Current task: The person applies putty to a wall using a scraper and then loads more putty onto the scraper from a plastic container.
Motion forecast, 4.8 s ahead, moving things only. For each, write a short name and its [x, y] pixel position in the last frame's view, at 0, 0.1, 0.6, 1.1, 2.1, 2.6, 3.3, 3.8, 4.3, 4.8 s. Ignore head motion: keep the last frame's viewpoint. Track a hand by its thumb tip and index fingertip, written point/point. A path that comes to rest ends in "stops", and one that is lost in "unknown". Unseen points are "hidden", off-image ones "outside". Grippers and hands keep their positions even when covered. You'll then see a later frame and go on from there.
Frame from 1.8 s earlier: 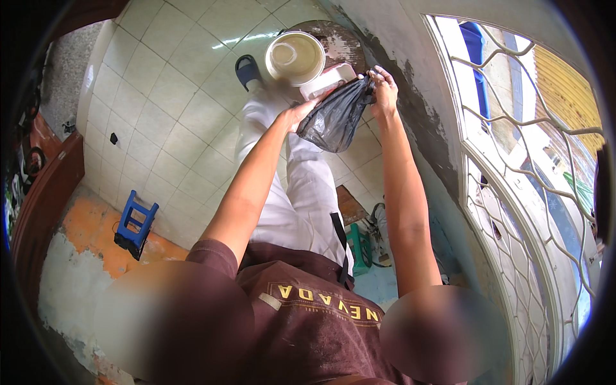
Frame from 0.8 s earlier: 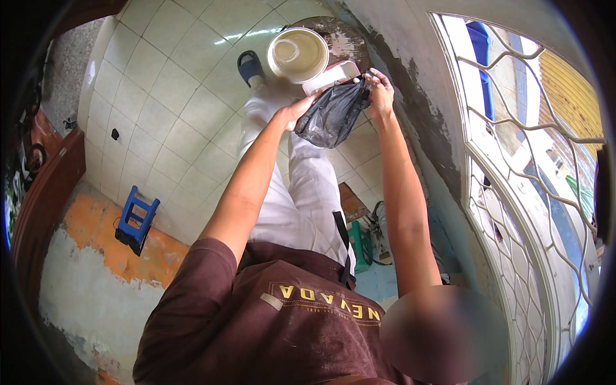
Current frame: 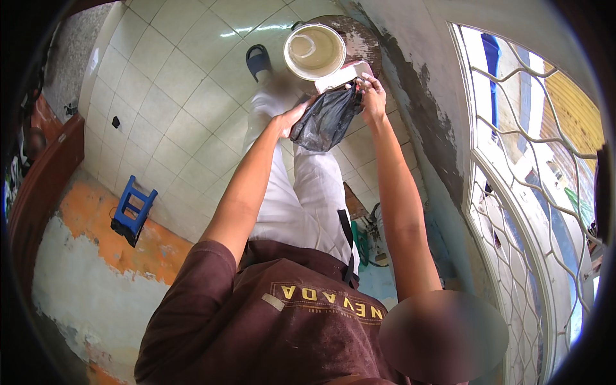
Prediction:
black plastic bag: [325, 119] [324, 120] [323, 119] [322, 119] [326, 124] [346, 140] [367, 133] [378, 138] [396, 126] [411, 59]
left hand: [317, 96]/[327, 118] [314, 98]/[324, 119] [312, 97]/[324, 120] [311, 98]/[322, 119] [317, 93]/[323, 112] [338, 89]/[335, 85] [350, 81]/[360, 84] [369, 103]/[373, 99] [372, 94]/[368, 93] [387, 38]/[383, 36]
right hand: [363, 83]/[361, 74] [361, 84]/[360, 75] [357, 87]/[356, 79] [356, 85]/[356, 79] [356, 115]/[361, 104] [362, 145]/[369, 129] [358, 133]/[364, 120] [359, 132]/[365, 121] [372, 125]/[377, 113] [393, 66]/[396, 55]

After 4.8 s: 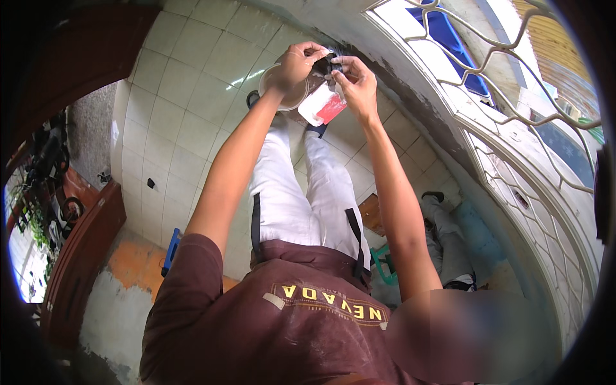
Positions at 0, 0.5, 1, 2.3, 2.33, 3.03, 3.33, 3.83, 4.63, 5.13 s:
black plastic bag: [325, 65] [313, 64] [318, 65] [318, 65] [318, 65] [318, 65] [318, 65] hidden hidden hidden
rectangular plastic putty container: [322, 104] [322, 104] [322, 104] [342, 158] [339, 162] [95, 59] [69, 51] [56, 60] [65, 53] [63, 50]
red plastic scraper: [331, 108] [331, 108] [331, 108] [364, 151] [363, 153] [115, 19] [96, 3] [90, 4] [85, 8] [89, 10]
left hand: [327, 53]/[326, 52] [309, 79]/[323, 69] [310, 92]/[317, 79] [285, 109]/[325, 113] [280, 107]/[327, 110] [94, 37]/[142, 4] [76, 31]/outside [70, 31]/outside [75, 30]/outside [78, 24]/outside
right hand: [335, 74]/[336, 64] [327, 78]/[332, 70] [355, 104]/[356, 107] [367, 170]/[369, 154] [366, 173]/[368, 157] [80, 55]/[83, 35] unknown

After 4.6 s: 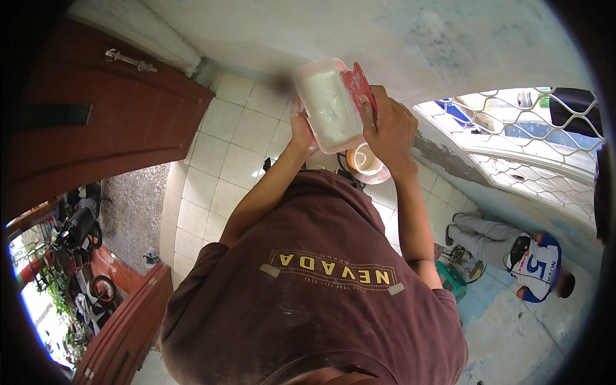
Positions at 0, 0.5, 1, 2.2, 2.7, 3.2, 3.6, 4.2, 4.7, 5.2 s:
red plastic scraper: [359, 89] [363, 92] [357, 97] [349, 98] [336, 99] [339, 93] [339, 93] [340, 99] [351, 95] [346, 94]
right hand: [366, 102]/[371, 94] [369, 107]/[374, 100] [363, 111]/[368, 105] [358, 115]/[361, 106] [348, 111]/[351, 102] [349, 110]/[351, 99] [350, 110]/[352, 99] [352, 112]/[355, 104] stops

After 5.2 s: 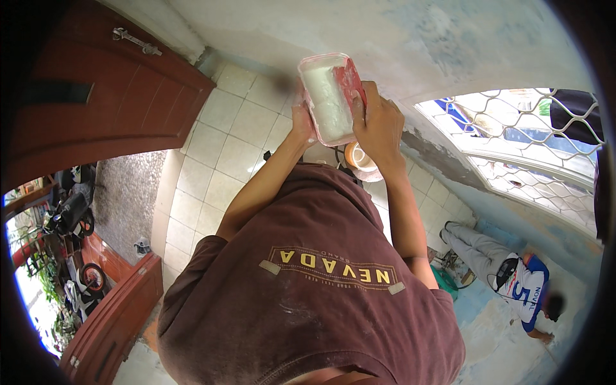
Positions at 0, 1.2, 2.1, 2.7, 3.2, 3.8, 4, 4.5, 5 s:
red plastic scraper: [349, 83] [341, 91] [337, 85] [346, 84] [347, 83] [335, 93] [345, 81] stops

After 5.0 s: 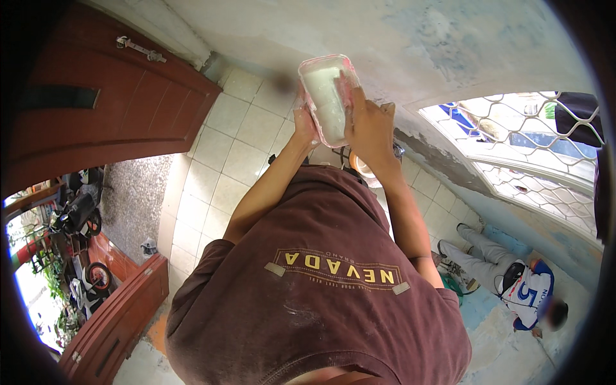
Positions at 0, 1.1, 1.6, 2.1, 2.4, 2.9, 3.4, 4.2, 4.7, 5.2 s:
red plastic scraper: [345, 90] [343, 95] [342, 90] [328, 92] [338, 85] [323, 97] [336, 91] [332, 93] [337, 95] [344, 85]
right hand: [351, 107]/[352, 93] [354, 112]/[355, 101] [348, 111]/[352, 99] [338, 109]/[342, 102] [346, 104]/[349, 95] [337, 113]/[338, 101] [348, 107]/[351, 100] [346, 107]/[348, 101] [348, 110]/[352, 102] [349, 102]/[352, 96]

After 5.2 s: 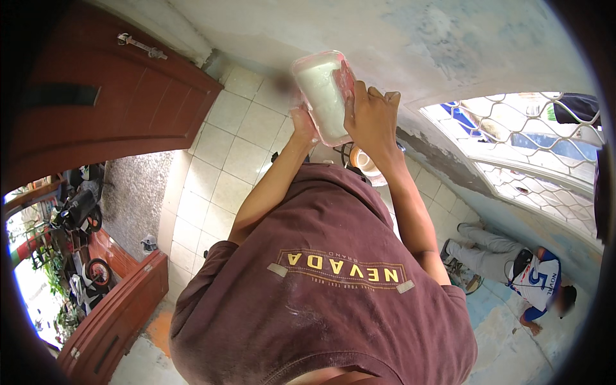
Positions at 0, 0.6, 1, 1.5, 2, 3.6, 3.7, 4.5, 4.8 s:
red plastic scraper: [345, 82] [324, 99] [341, 89] [326, 97] [320, 105] [331, 85] [324, 88] [342, 78] [319, 91]
right hand: [350, 100]/[353, 94] [338, 112]/[338, 105] [343, 103]/[346, 90] [338, 112]/[340, 103] [334, 121]/[336, 110] [333, 101]/[337, 96] [332, 103]/[334, 98] [349, 93]/[352, 89] [327, 107]/[334, 100]

